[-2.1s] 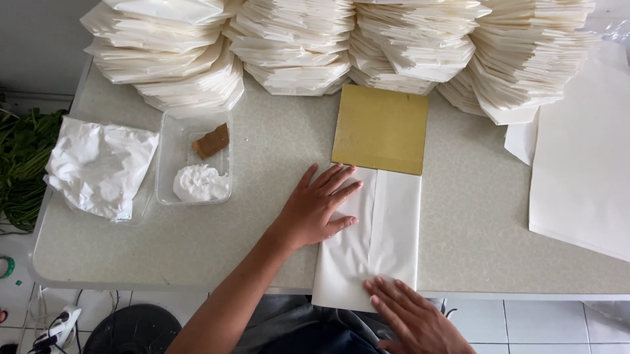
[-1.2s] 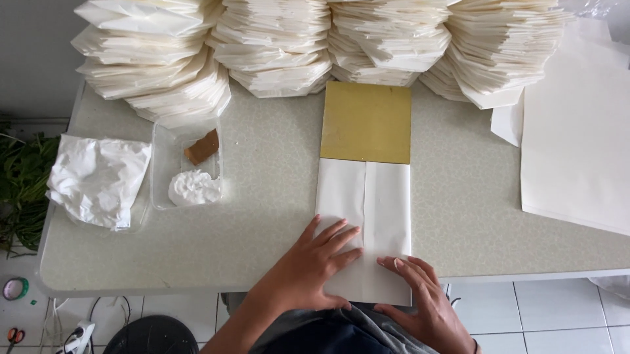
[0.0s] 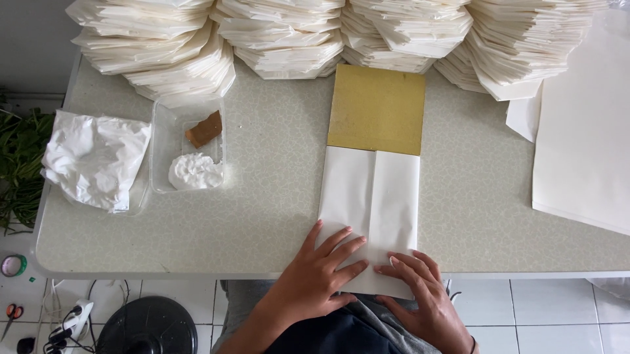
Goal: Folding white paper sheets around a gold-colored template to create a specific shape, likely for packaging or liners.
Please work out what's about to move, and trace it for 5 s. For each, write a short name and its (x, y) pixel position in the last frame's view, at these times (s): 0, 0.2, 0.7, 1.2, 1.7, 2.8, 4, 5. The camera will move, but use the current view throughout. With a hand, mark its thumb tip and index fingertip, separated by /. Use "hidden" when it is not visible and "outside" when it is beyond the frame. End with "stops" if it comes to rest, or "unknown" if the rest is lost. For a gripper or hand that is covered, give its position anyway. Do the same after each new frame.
white paper sheet: (368, 223) (368, 223) (369, 224) (368, 224) (367, 223) (357, 217) (358, 220) (366, 205)
left hand: (354, 299)/(365, 265) (367, 304)/(373, 256) (363, 298)/(376, 247) (371, 261)/(361, 210) (352, 213)/(338, 171) (357, 213)/(366, 175) (375, 225)/(380, 187) (362, 209)/(372, 190)
right hand: (377, 297)/(388, 263) (375, 301)/(389, 259) (378, 303)/(394, 242) (410, 300)/(429, 231) (374, 213)/(400, 166) (359, 198)/(373, 148) (389, 280)/(441, 248) (192, 197)/(194, 167)

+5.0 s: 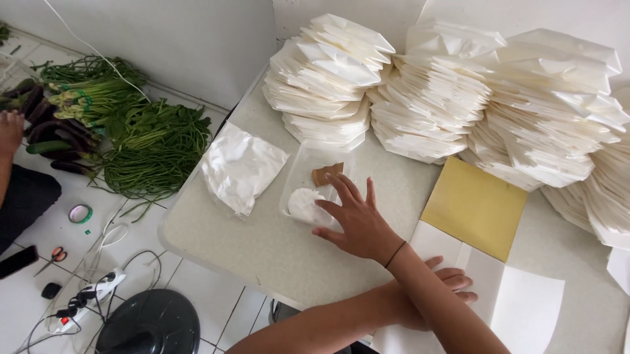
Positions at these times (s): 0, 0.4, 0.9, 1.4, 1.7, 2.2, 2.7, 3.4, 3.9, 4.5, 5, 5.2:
white paper sheet: (458, 300) (459, 306) (447, 316) (449, 318) (451, 319) (452, 318) (448, 321) (449, 323) (451, 321) (451, 322) (440, 322) (456, 323)
gold template board: (474, 207) (474, 207) (474, 207) (474, 207) (474, 207) (474, 207) (476, 217) (477, 218) (476, 218) (478, 218) (482, 223) (475, 215)
left hand: (455, 303)/(465, 287) (447, 304)/(459, 295) (440, 282)/(448, 258) (443, 284)/(449, 259) (444, 283)/(451, 259) (446, 283)/(451, 259) (445, 282)/(449, 255) (438, 271)/(449, 257) (437, 271)/(447, 257) (437, 272)/(448, 253) (436, 271)/(448, 252) (444, 273)/(451, 250)
right hand: (311, 232)/(316, 206) (327, 228)/(325, 207) (511, 279)/(489, 257) (476, 279)/(463, 264) (488, 278)/(470, 258) (496, 288)/(467, 266) (496, 309)/(470, 281) (483, 314)/(459, 278) (485, 329)/(455, 292) (488, 318)/(469, 279) outside/(461, 321) (485, 349)/(465, 302)

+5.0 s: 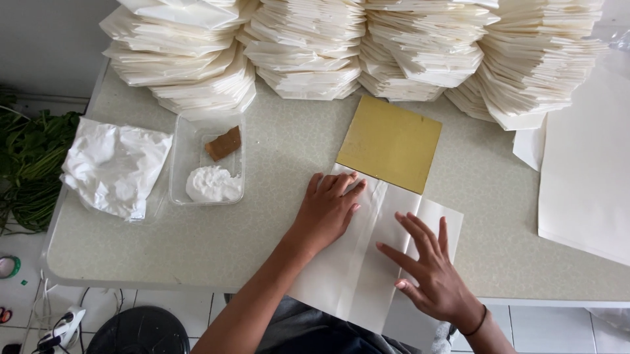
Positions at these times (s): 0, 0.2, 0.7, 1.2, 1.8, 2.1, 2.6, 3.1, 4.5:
white paper sheet: (367, 252) (381, 248) (391, 244) (388, 238) (384, 244) stops
gold template board: (389, 145) (380, 138) stops
left hand: (354, 205)/(361, 184) (362, 204)/(363, 181) (366, 203)/(366, 181) (367, 200)/(364, 181) (356, 206)/(363, 179) (362, 205)/(360, 179) stops
right hand: (396, 284)/(377, 246) (387, 269)/(369, 229) (220, 207)/(225, 181) (212, 206)/(224, 190) (369, 198)/(313, 214) (412, 304)/(381, 284) (385, 340)/(371, 306) (394, 257)/(378, 228) (388, 252)/(374, 224)

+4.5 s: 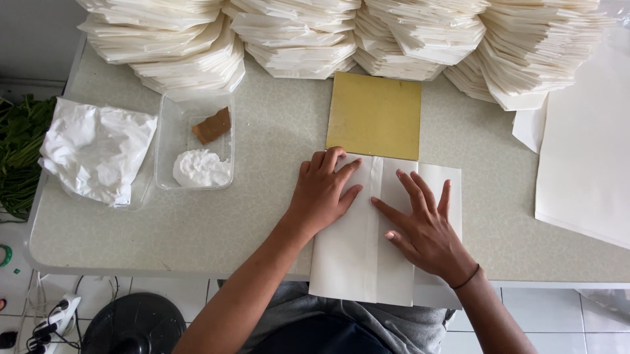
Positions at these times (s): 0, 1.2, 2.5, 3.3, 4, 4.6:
right hand: (384, 237)/(370, 209) (393, 275)/(377, 232) (455, 294)/(499, 262) (424, 203)/(442, 167) (371, 219)/(392, 170) (373, 252)/(392, 197)

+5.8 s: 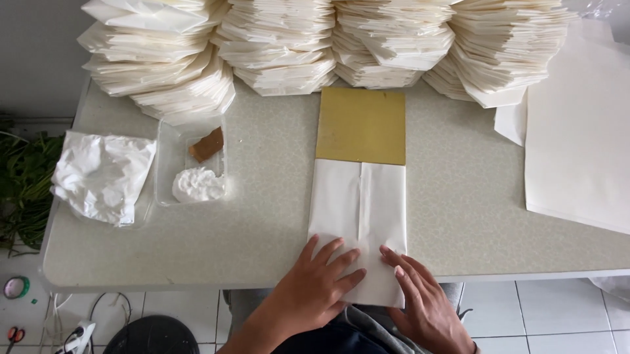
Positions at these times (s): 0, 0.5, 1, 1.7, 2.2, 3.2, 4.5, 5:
left hand: (346, 305)/(363, 273) (343, 296)/(355, 281) (344, 289)/(361, 274) (341, 301)/(365, 259) (337, 262)/(342, 272) (340, 243)/(346, 244) (345, 235)/(346, 210) (349, 220)/(352, 196)
right hand: (392, 296)/(394, 269) (395, 292)/(394, 247) (370, 299)/(384, 256) (387, 275)/(388, 232) (382, 279)/(385, 236) (374, 244)/(395, 195) (336, 261)/(345, 214) (379, 265)/(381, 225)

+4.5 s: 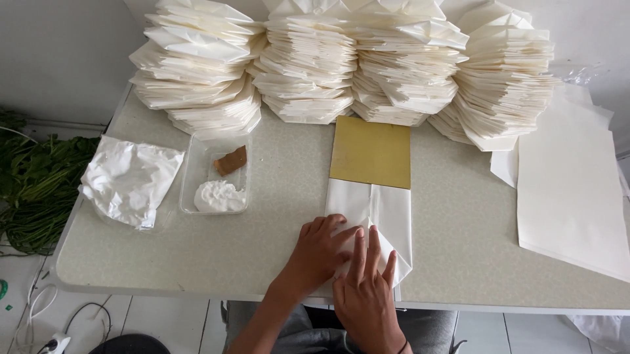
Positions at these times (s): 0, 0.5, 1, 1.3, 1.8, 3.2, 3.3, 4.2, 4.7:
left hand: (353, 254)/(357, 230) (358, 241)/(362, 219) (359, 240)/(365, 228) (363, 240)/(368, 232) (362, 240)/(365, 227) (372, 217)/(376, 211) (372, 220)/(377, 212) (367, 221)/(370, 214) (366, 251)/(373, 223)
right hand: (346, 277)/(359, 232) (385, 285)/(389, 246) (387, 265)/(407, 225) (385, 259)/(404, 219) (378, 247)/(396, 211) (383, 221)/(415, 182) (382, 223)/(416, 183) (375, 224)/(391, 191) (380, 229)/(392, 200)

